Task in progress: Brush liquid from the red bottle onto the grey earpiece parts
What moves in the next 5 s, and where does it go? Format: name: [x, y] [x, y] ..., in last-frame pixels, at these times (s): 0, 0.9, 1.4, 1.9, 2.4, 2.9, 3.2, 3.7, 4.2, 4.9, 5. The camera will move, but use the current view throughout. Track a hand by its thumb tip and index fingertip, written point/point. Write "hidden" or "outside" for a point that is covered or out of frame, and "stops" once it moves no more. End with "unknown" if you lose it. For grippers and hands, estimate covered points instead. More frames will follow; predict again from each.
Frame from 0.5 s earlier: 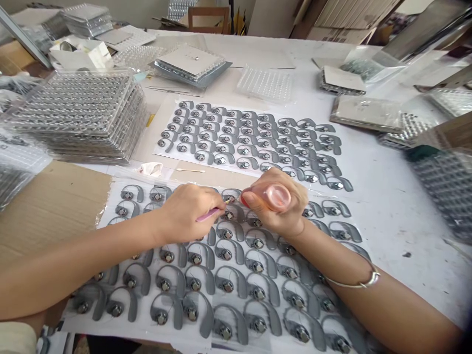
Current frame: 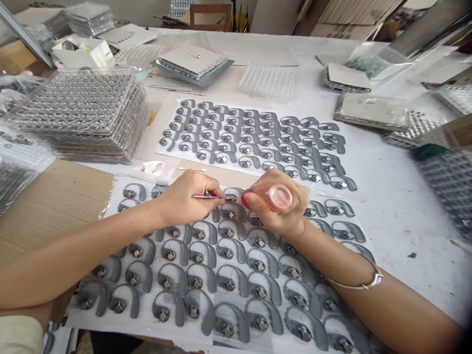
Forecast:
red squeeze bottle: [265, 199] [265, 199] [264, 199] [299, 156] [284, 206] [263, 212] [261, 211] [262, 210] [263, 211] [274, 213] [271, 213]
thin pink brush: [211, 198] [209, 192] [209, 192] [208, 191] [211, 243] [215, 242] stops
left hand: [221, 200]/[223, 204] [222, 199]/[220, 199] [221, 199]/[220, 199] [222, 198]/[220, 198] [216, 240]/[222, 238] [217, 244]/[219, 241] [218, 242]/[218, 244] stops
right hand: [243, 193]/[253, 197] [244, 194]/[253, 197] [243, 194]/[252, 195] [302, 136]/[285, 156] [264, 200]/[270, 204] [240, 208]/[249, 210] [239, 209]/[247, 209] [240, 206]/[248, 207] [242, 205]/[250, 208] [251, 207]/[258, 211] [251, 207]/[257, 211]

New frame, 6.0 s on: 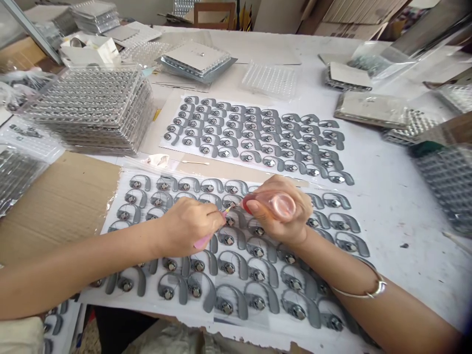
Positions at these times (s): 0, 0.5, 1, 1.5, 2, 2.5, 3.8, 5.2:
red squeeze bottle: [267, 205] [267, 206] [267, 208] [266, 209] [265, 210] [268, 209] [285, 218] [267, 221]
thin pink brush: [214, 225] [213, 217] [211, 215] [209, 212] [208, 209] [208, 209] [209, 252] [211, 251]
left hand: [216, 222]/[219, 224] [220, 216]/[223, 219] [220, 214]/[222, 218] [217, 213]/[222, 216] [215, 211]/[222, 214] [214, 212]/[222, 213] [212, 251]/[218, 248] [215, 252]/[215, 249]
right hand: [246, 200]/[254, 202] [246, 203]/[254, 204] [245, 204]/[253, 204] [244, 205]/[252, 206] [244, 206]/[251, 205] [248, 206]/[254, 204] [267, 211]/[270, 217] [246, 218]/[252, 223]

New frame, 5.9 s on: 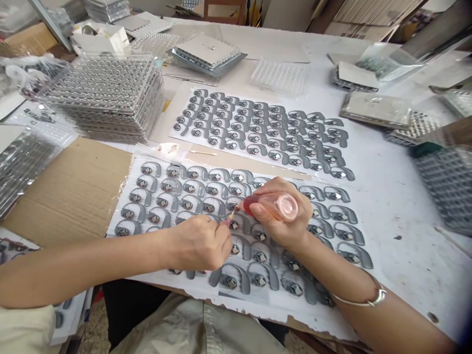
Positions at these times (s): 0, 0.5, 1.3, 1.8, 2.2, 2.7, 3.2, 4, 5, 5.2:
red squeeze bottle: [269, 206] [269, 207] [269, 210] [272, 209] [284, 212] [276, 211] [275, 213] [275, 215] [270, 217] [270, 217]
thin pink brush: [223, 232] [223, 233] [223, 232] [223, 233] [223, 232] [222, 232] [222, 230] [217, 228] [211, 211] [211, 211]
left hand: [226, 236]/[223, 235] [226, 235]/[222, 236] [226, 234]/[224, 232] [226, 233]/[223, 234] [219, 236]/[219, 235] [218, 235]/[217, 235] [218, 233]/[218, 233] [218, 225]/[219, 226] [220, 213]/[223, 216] [220, 214]/[225, 216]
right hand: [249, 203]/[256, 200] [249, 205]/[258, 199] [247, 204]/[257, 200] [249, 203]/[258, 202] [259, 205]/[268, 207] [254, 205]/[263, 204] [251, 206]/[263, 205] [251, 209]/[261, 208] [248, 213]/[256, 207] [247, 213]/[255, 207]

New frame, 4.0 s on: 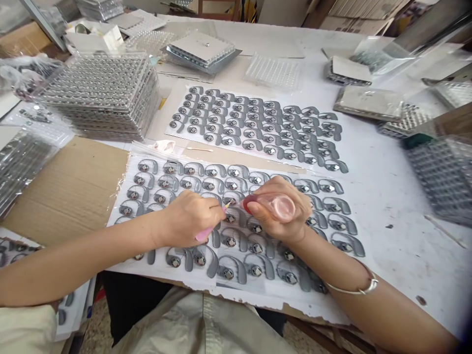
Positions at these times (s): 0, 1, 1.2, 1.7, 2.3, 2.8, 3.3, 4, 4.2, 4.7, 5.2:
red squeeze bottle: [268, 206] [264, 208] [263, 208] [262, 207] [290, 164] [286, 213] [259, 219] [259, 221] [261, 220] [262, 221] [263, 225]
thin pink brush: [214, 221] [207, 205] [207, 205] [207, 205] [204, 221] [209, 253] [215, 249] stops
left hand: [215, 218]/[216, 220] [216, 207]/[219, 210] [216, 207]/[221, 209] [216, 207]/[220, 209] [216, 223]/[219, 220] [215, 248]/[219, 247] [217, 250]/[215, 252] stops
right hand: [245, 201]/[254, 199] [242, 205]/[250, 199] [242, 205]/[249, 199] [239, 207]/[248, 202] [312, 139]/[284, 156] [269, 208]/[271, 207] [239, 216]/[247, 210] [239, 217]/[246, 219] [242, 215]/[249, 219] stops

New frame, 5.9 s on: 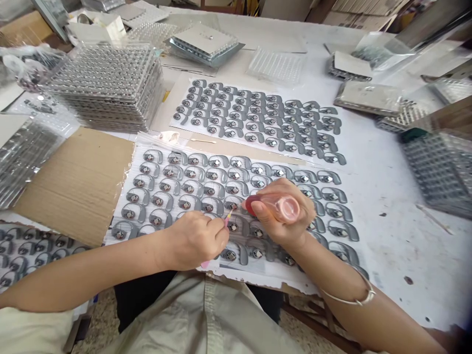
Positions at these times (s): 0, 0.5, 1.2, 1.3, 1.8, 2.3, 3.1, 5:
red squeeze bottle: [271, 206] [269, 209] [270, 211] [270, 211] [272, 210] [269, 211] [265, 215] [450, 159]
thin pink brush: [220, 233] [219, 232] [213, 224] [212, 223] [207, 202] [206, 201] [205, 200] [205, 288]
left hand: [223, 231]/[219, 234] [217, 234]/[218, 234] [219, 220]/[222, 224] [219, 218]/[222, 223] [218, 209]/[220, 209] [216, 209]/[218, 209] [220, 209]/[219, 207] [219, 286]/[230, 288]
right hand: [251, 201]/[259, 205] [247, 203]/[256, 203] [248, 205]/[257, 207] [248, 205]/[257, 207] [253, 205]/[259, 208] [249, 206]/[257, 207] [246, 211]/[253, 208] outside/[449, 153]

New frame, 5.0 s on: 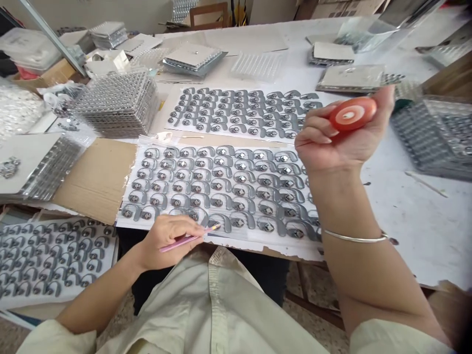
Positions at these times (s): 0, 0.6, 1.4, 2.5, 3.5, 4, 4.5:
red squeeze bottle: [353, 114] [431, 128] [240, 196] [235, 195] [241, 196] [246, 199] [242, 200]
thin pink brush: [189, 238] [191, 239] [203, 226] stops
left hand: [201, 239]/[207, 237] [203, 233]/[206, 231] [204, 222]/[211, 222] [203, 225]/[210, 227] [205, 225]/[208, 230] [205, 219]/[209, 223] [205, 220]/[209, 223]

